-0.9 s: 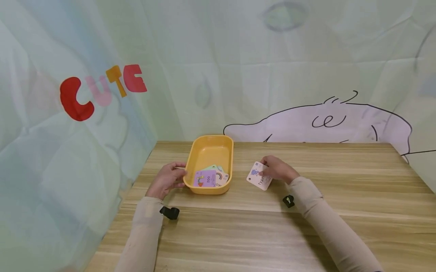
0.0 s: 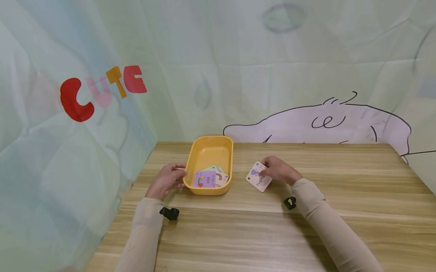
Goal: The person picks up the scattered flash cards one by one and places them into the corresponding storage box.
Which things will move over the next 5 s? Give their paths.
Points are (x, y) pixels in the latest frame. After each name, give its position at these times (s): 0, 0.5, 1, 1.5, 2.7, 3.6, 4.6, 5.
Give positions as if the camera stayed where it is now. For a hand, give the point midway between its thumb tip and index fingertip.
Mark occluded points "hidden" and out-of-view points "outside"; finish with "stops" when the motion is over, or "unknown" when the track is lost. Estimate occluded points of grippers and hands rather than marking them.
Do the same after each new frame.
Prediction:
pale pink typhoon flash card: (259, 176) (259, 177) (258, 177) (258, 176) (257, 173) (256, 168) (251, 159) (244, 156)
right hand: (250, 172) (250, 171) (250, 172) (250, 171) (249, 167) (248, 162) (243, 153) (236, 151)

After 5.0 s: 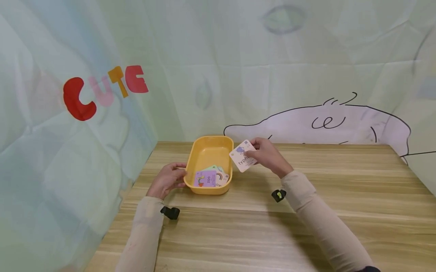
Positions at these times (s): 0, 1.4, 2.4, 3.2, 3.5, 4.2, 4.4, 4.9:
pale pink typhoon flash card: (244, 156) (225, 161) (221, 163) (221, 164) (221, 165) (207, 179) stops
right hand: (236, 151) (218, 155) (214, 158) (213, 160) (214, 160) (215, 161) (217, 161) (223, 160)

